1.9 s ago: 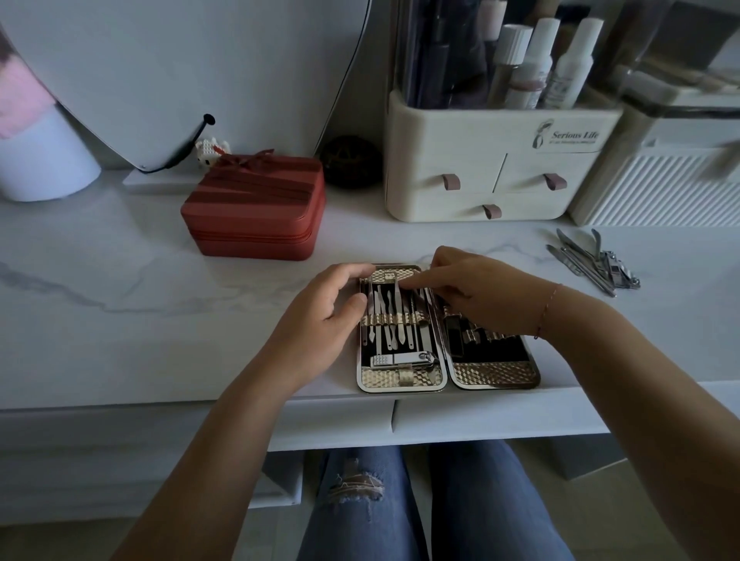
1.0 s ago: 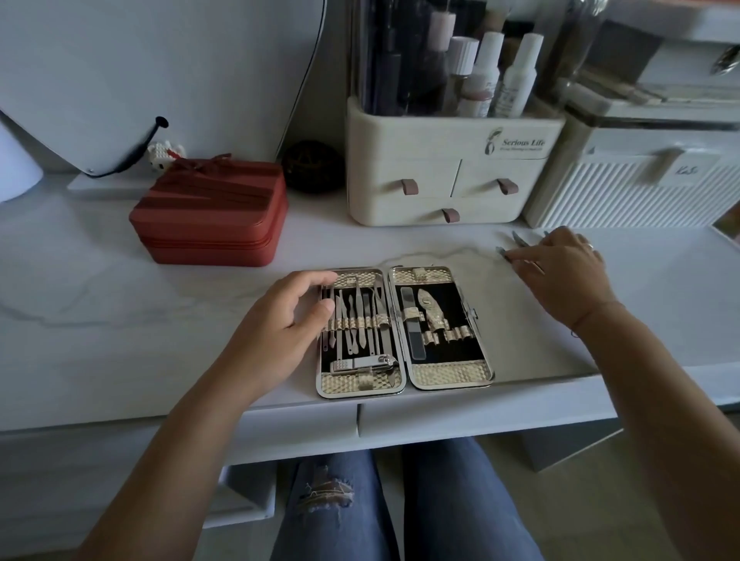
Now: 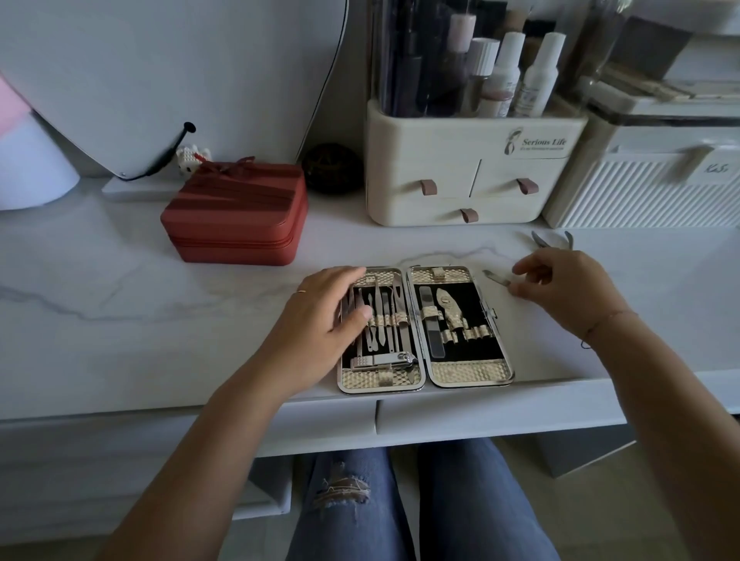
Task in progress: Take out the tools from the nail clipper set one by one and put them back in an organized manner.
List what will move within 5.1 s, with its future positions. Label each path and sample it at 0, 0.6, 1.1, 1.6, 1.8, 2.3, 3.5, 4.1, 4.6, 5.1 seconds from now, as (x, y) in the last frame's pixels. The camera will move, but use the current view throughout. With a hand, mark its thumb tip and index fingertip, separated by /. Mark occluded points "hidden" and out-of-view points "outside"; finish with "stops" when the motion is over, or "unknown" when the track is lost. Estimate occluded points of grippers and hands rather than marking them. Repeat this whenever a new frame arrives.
flat steel tweezers: (498, 278) (497, 286) (490, 280) (414, 276) (395, 275) (391, 277) (391, 277) (394, 270) (395, 274) (387, 276)
left hand: (369, 304)/(367, 267) (386, 300)/(379, 271) (385, 299)/(376, 267) (373, 288)/(359, 256) (372, 288)/(357, 258) stops
right hand: (509, 283)/(513, 277) (506, 292)/(514, 295) (501, 274)/(501, 269) (426, 259)/(425, 253) (416, 265)/(418, 259) (407, 270)/(412, 266) (412, 277)/(412, 273) (412, 262)/(414, 258) (413, 261)/(414, 260) (403, 269)/(403, 267)

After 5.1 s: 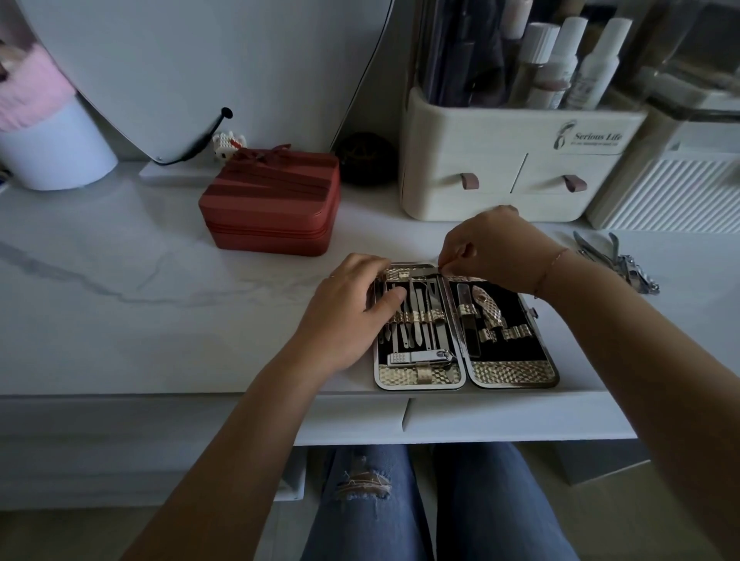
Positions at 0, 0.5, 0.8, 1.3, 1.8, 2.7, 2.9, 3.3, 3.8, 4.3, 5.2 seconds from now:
flat steel tweezers: (424, 272) (423, 272) (423, 273) (409, 268) stops
thin steel pick: hidden hidden hidden hidden hidden hidden hidden (592, 268) (554, 280) (517, 269) (501, 309)
right hand: (440, 265)/(439, 263) (437, 265)/(436, 265) (446, 266)/(445, 266) (423, 257)/(419, 261) (436, 272)/(431, 268) (418, 267)/(416, 263) (443, 256)/(437, 248) (591, 274)/(602, 274) (576, 288)/(600, 300) (514, 273)/(511, 273) (500, 302)/(518, 311)

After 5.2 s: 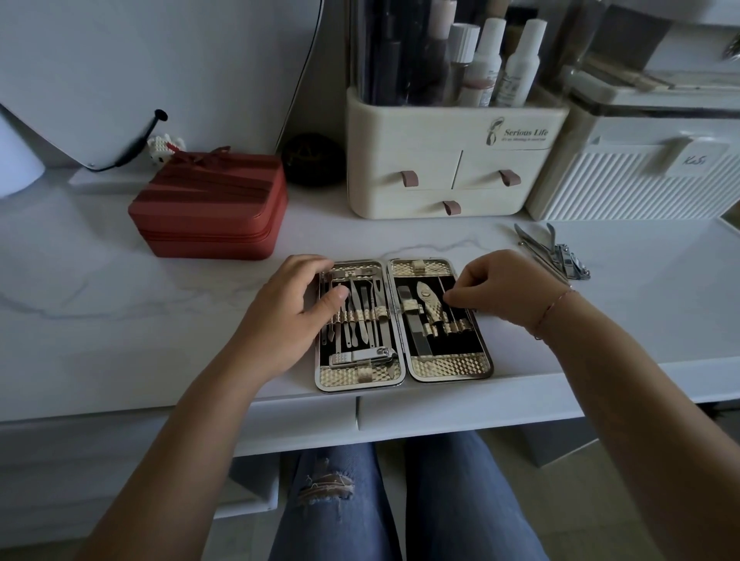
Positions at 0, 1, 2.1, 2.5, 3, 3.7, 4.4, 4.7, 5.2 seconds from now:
thin steel pick: (446, 302) (457, 321) stops
steel cuticle pusher: hidden hidden (533, 258) (455, 283) (434, 284) (460, 281) (445, 287) (422, 286) (425, 317)
right hand: (443, 295)/(460, 304) (486, 254)/(493, 259) (544, 260)/(555, 270) (489, 272)/(485, 258) (427, 242)/(443, 259) (452, 245)/(455, 252) (438, 246)/(444, 247) (418, 247)/(422, 246) (410, 275)/(409, 275)

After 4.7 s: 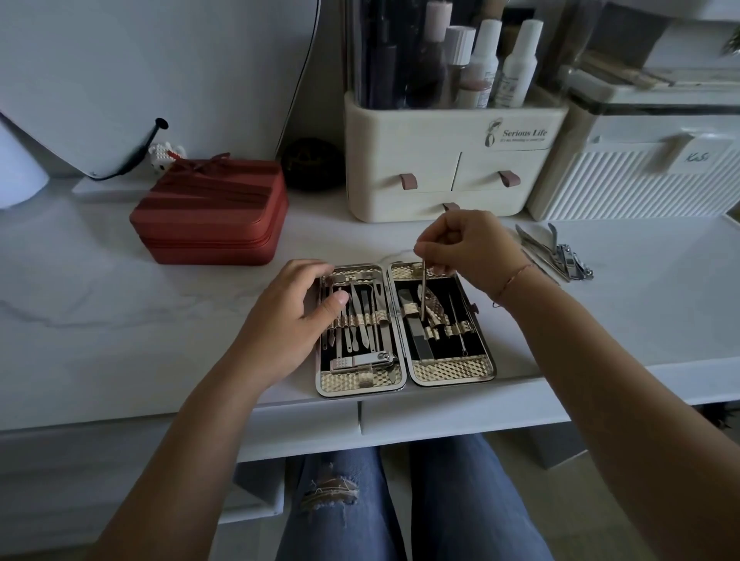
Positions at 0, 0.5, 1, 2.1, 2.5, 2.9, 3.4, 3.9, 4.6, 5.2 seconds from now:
steel cuticle pusher: (423, 289) (426, 319) (430, 333) stops
slim double-ended steel tool: hidden hidden hidden (511, 286) (469, 286) (464, 300) (463, 305) (466, 315) (470, 323) (470, 323)
steel ear pick: hidden hidden hidden hidden hidden hidden hidden hidden (537, 255) (520, 259)
slender steel nail cleaner: hidden hidden hidden hidden hidden hidden hidden hidden (534, 254) (501, 270)
right hand: (417, 250)/(422, 249) (410, 279)/(409, 278) (447, 262)/(446, 260) (505, 276)/(518, 293) (466, 281)/(453, 261) (459, 269)/(454, 259) (454, 270)/(454, 263) (454, 282)/(453, 280) (545, 253)/(548, 256) (521, 257)/(523, 269)

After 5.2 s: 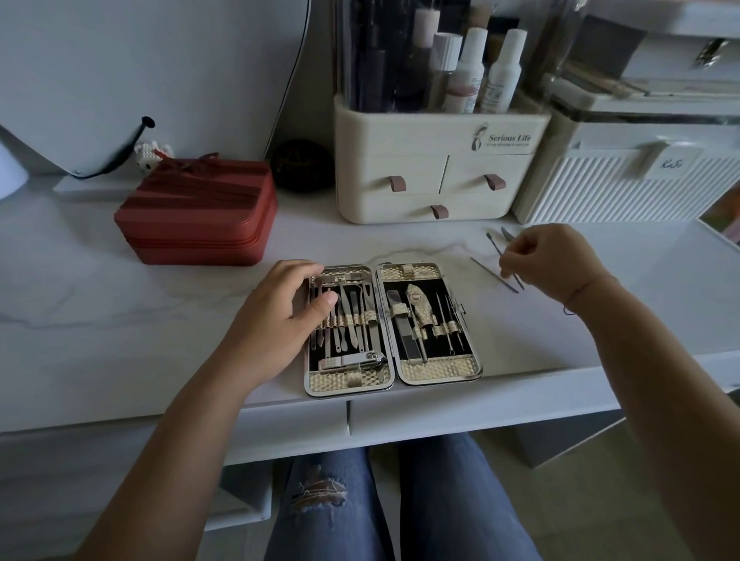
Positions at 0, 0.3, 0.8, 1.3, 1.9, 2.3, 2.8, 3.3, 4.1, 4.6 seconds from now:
steel ear pick: (505, 260) (463, 280) (453, 284) (449, 289) (445, 300) (450, 320) stops
slender steel nail cleaner: (495, 275) (495, 275) hidden hidden hidden hidden (495, 274) (472, 274) (444, 294) (445, 305)
right hand: (507, 259)/(508, 270) (461, 284)/(452, 245) (448, 275)/(445, 255) (445, 275)/(440, 261) (439, 275)/(435, 268) (436, 294)/(432, 287) (488, 263)/(500, 265) (483, 273)/(498, 286) (437, 270)/(437, 261) (435, 278)/(432, 270)

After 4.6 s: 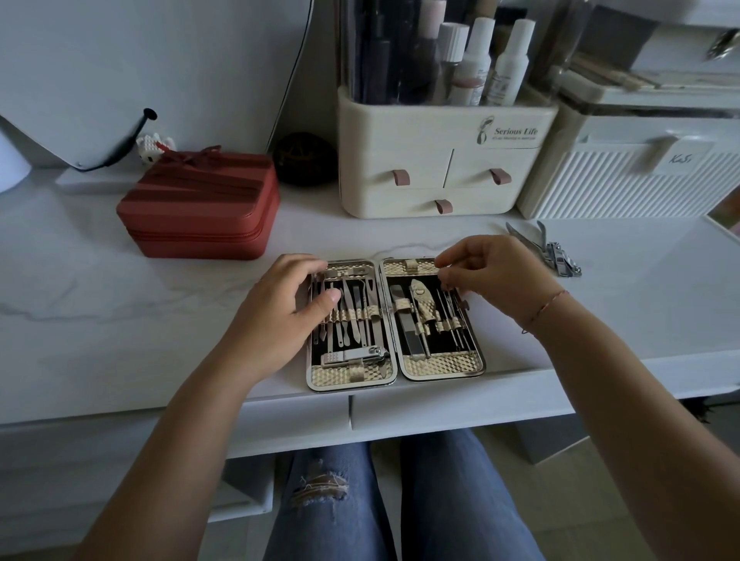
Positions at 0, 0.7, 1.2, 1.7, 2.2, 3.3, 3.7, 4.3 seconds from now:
slender steel nail cleaner: (449, 301) (454, 315) (454, 315) (454, 315) (454, 315) hidden hidden hidden
small steel nail clipper: (569, 264) (584, 269) (592, 272) (589, 273) (584, 291) (361, 269) (361, 275) (386, 253)
left hand: (336, 289)/(332, 261) (336, 289)/(334, 259) (336, 289)/(333, 258) (336, 290)/(334, 259) (347, 276)/(340, 258) (367, 253)/(366, 258) (364, 253)/(359, 274) (372, 250)/(376, 262)
right hand: (439, 273)/(436, 265) (545, 238)/(548, 230) (581, 266)/(588, 253) (592, 270)/(594, 267) (545, 264)/(542, 258) (367, 264)/(366, 266) (373, 295)/(377, 281) (404, 242)/(398, 229)

